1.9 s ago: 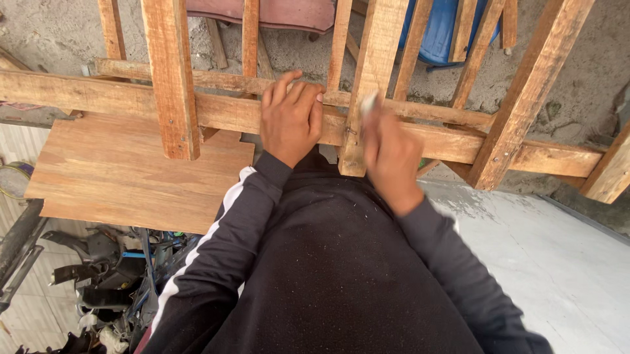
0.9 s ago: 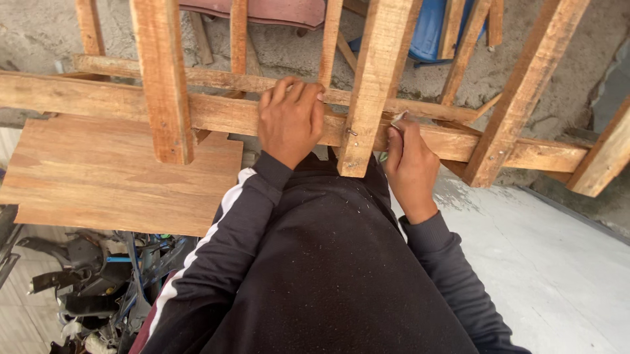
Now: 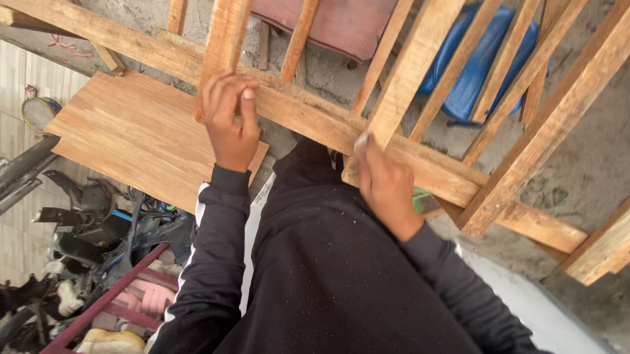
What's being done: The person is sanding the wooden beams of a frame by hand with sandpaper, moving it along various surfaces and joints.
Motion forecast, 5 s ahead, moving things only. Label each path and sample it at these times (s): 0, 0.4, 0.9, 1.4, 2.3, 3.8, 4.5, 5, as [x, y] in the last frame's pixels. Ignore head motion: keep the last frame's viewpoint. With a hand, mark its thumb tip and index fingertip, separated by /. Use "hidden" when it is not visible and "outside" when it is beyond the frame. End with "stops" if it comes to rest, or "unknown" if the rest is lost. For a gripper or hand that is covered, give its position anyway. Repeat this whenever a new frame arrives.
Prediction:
small folded piece of sandpaper: [361, 142] [428, 113] [401, 131] [382, 156] [398, 135] [356, 38] [307, 97] [293, 109]
left hand: [248, 85]/[257, 84] [254, 84]/[244, 60] [283, 88]/[258, 48] [264, 81]/[255, 45] [282, 87]/[290, 49] [297, 71]/[286, 85] [290, 64]/[280, 78] [257, 72]/[252, 78]
right hand: [362, 143]/[364, 134] [417, 112]/[419, 107] [395, 135]/[398, 140] [382, 159]/[384, 157] [382, 137]/[385, 130] [349, 68]/[344, 56] [312, 99]/[300, 85] [300, 114]/[288, 108]

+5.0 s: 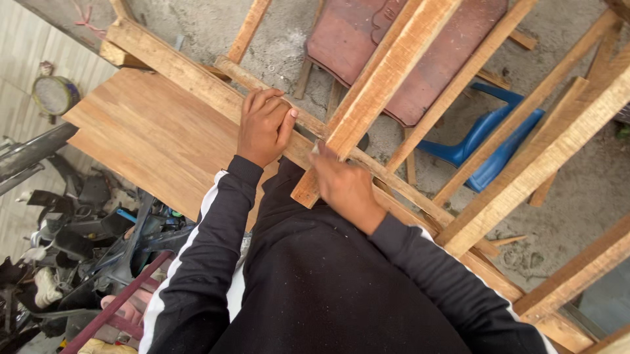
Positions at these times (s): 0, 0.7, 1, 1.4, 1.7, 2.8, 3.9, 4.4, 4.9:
small folded piece of sandpaper: [317, 149] [391, 129] [374, 163] [382, 167] [344, 182] [372, 142] [359, 147] [404, 165] [413, 171]
left hand: [294, 111]/[289, 114] [323, 129]/[315, 130] [334, 129]/[328, 129] [333, 129]/[327, 130] [331, 133]/[328, 131] [327, 125]/[326, 124] [330, 133]/[341, 101] [337, 141]/[352, 113] [360, 149]/[357, 143]
right hand: [322, 155]/[313, 147] [374, 154]/[369, 142] [373, 177]/[364, 165] [370, 181]/[365, 171] [358, 180]/[348, 168] [361, 158]/[358, 147] [360, 163]/[360, 155] [390, 175]/[393, 163] [395, 172]/[396, 167]

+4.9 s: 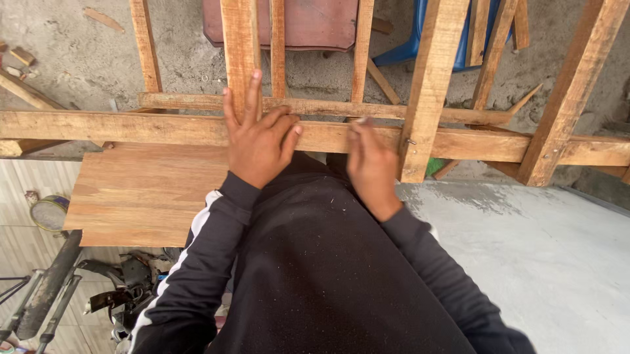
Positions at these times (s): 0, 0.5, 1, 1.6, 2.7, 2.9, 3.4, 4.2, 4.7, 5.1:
small folded piece of sandpaper: [360, 122] [359, 134] [362, 118] [372, 88] [393, 111] [395, 106] [445, 76] [473, 107] [461, 94] [474, 92]
left hand: [299, 125]/[294, 121] [306, 131]/[304, 110] [305, 128]/[304, 121] [305, 122]/[307, 103] [313, 110]/[302, 72] [314, 107]/[302, 69] [390, 115]/[390, 99] [389, 88]/[378, 89] [389, 86]/[378, 88] [398, 82]/[387, 80]
right hand: [344, 132]/[343, 125] [362, 147]/[362, 141] [360, 118]/[353, 112] [380, 116]/[373, 107] [387, 116]/[386, 111] [397, 116]/[396, 110] [424, 106]/[421, 100] [452, 107]/[450, 105] [461, 102]/[458, 102] [474, 102]/[471, 99]

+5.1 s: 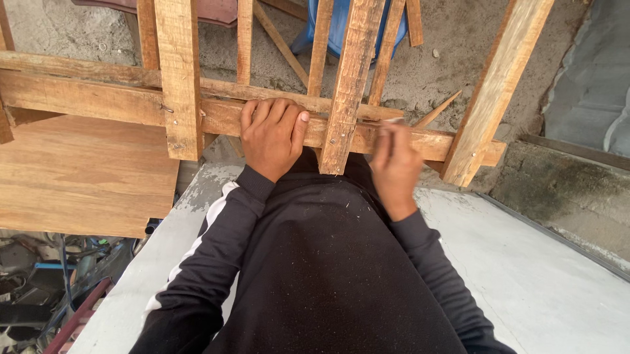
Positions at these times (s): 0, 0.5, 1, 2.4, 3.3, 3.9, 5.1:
small folded piece of sandpaper: [392, 123] [362, 124] [350, 131] [359, 88] [352, 4] [312, 79] outside
left hand: [306, 110]/[300, 109] [335, 142]/[335, 105] [308, 155]/[303, 133] [358, 126]/[341, 109] [357, 85]/[353, 68] [313, 87]/[302, 87] [335, 32]/[319, 39]
right hand: [393, 133]/[391, 129] [369, 140]/[373, 128] [340, 139]/[343, 132] [360, 100]/[347, 88] [353, 20]/[358, 18] [314, 78]/[311, 78] outside

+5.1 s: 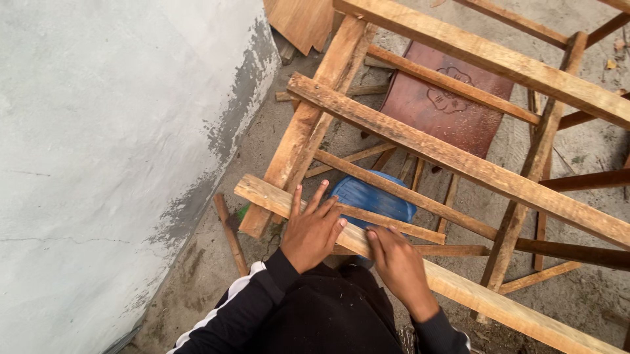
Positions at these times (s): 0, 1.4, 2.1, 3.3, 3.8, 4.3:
small folded piece of sandpaper: [372, 231] [398, 243] [419, 248] [510, 294] [565, 315] [625, 343]
left hand: [343, 221]/[339, 208] [368, 221]/[359, 223] [415, 245]/[406, 231] [442, 253]/[429, 250] [488, 280]/[484, 261] [524, 285]/[505, 284]
right hand: [375, 237]/[374, 239] [398, 246]/[396, 241] [424, 255]/[421, 247] [506, 284]/[489, 281] [567, 307]/[558, 296] outside/[622, 329]

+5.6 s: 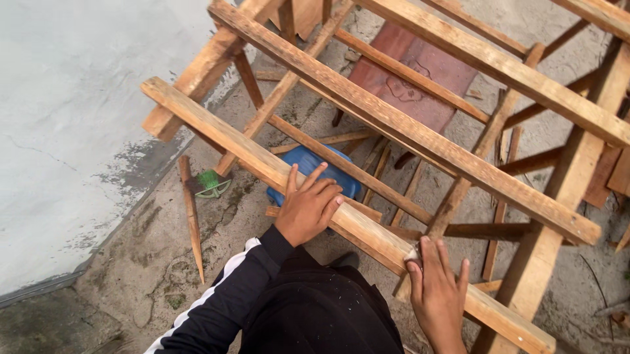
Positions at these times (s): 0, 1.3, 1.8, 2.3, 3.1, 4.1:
small folded piece of sandpaper: [412, 256] [271, 136] [237, 111] [227, 101] hidden [359, 200]
left hand: [340, 199]/[339, 190] [220, 86]/[232, 78] [206, 72]/[221, 68] [202, 61]/[219, 65] [273, 114]/[286, 107] [329, 162]/[343, 152]
right hand: [405, 257]/[417, 232] [263, 154]/[278, 119] [233, 130]/[248, 95] [227, 112]/[234, 78] [273, 153]/[281, 126] [358, 213]/[370, 181]

